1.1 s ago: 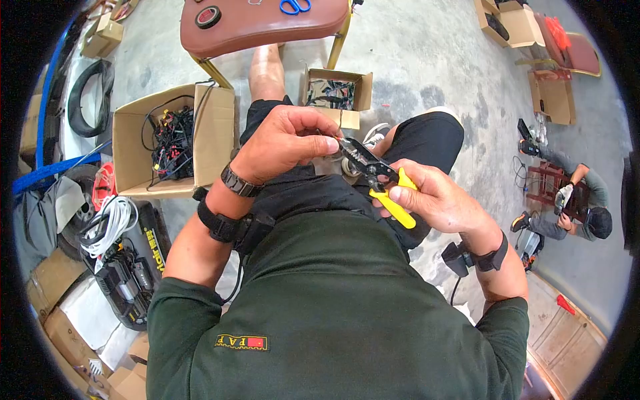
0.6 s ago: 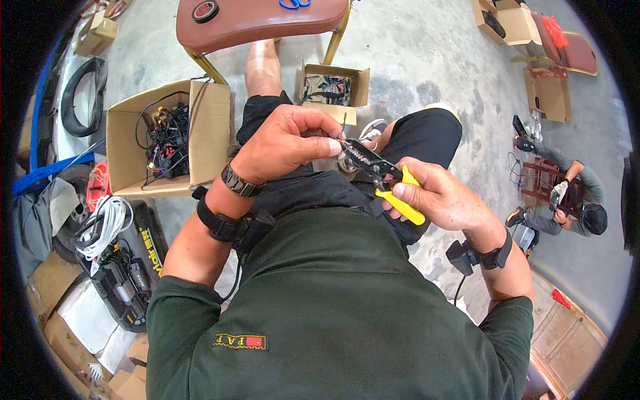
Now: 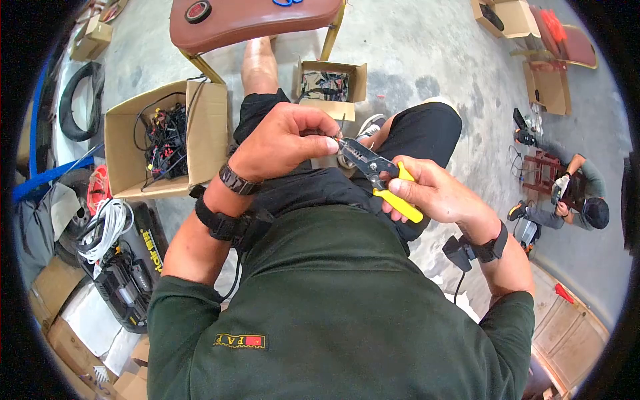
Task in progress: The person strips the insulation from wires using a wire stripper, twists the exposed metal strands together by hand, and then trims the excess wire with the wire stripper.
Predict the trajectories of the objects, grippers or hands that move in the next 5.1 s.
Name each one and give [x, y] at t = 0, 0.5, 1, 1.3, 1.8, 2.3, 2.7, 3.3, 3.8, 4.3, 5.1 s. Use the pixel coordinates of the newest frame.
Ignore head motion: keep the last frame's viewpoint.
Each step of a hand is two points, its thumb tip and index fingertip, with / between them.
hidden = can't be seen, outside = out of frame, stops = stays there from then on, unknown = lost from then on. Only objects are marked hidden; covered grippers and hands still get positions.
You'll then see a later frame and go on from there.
yellow-handled wire stripper: [383, 174] [385, 168] [389, 172] [386, 173] [385, 174] [385, 176] [384, 174] [383, 173] [378, 189] [437, 93] [353, 128]
black cable with exposed wires: [341, 137] [394, 146] [400, 155] [397, 157] [394, 158] [393, 159] [391, 159] [391, 156] [401, 148] [397, 128] [400, 111]
left hand: [335, 147]/[337, 140] [335, 118]/[337, 113] [340, 129]/[341, 122] [340, 133]/[339, 128] [341, 135]/[338, 129] [342, 135]/[341, 131] [339, 137]/[338, 132] [342, 132]/[339, 133] [334, 115]/[335, 111] [326, 93]/[330, 93] [318, 79]/[328, 73]
right hand: [390, 180]/[387, 190] [397, 180]/[388, 183] [400, 184]/[386, 183] [397, 184]/[384, 189] [394, 184]/[383, 188] [393, 185]/[386, 192] [392, 185]/[385, 191] [392, 183]/[385, 186] [386, 200]/[376, 198] [452, 110]/[429, 97] [357, 137]/[342, 126]

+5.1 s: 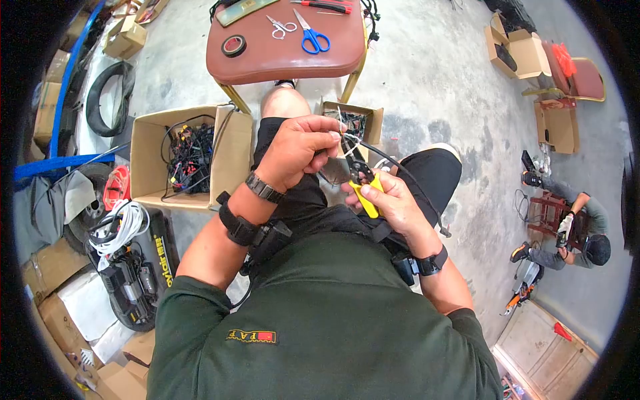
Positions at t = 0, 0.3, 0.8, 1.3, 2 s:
left hand: [336, 135]/[345, 129] [337, 137]/[345, 131] [336, 141]/[345, 138] [335, 147]/[342, 143] [333, 151]/[340, 146]
right hand: [364, 187]/[352, 175] [363, 190]/[354, 174] [363, 192]/[355, 179] [363, 198]/[356, 182] [365, 200]/[360, 191]

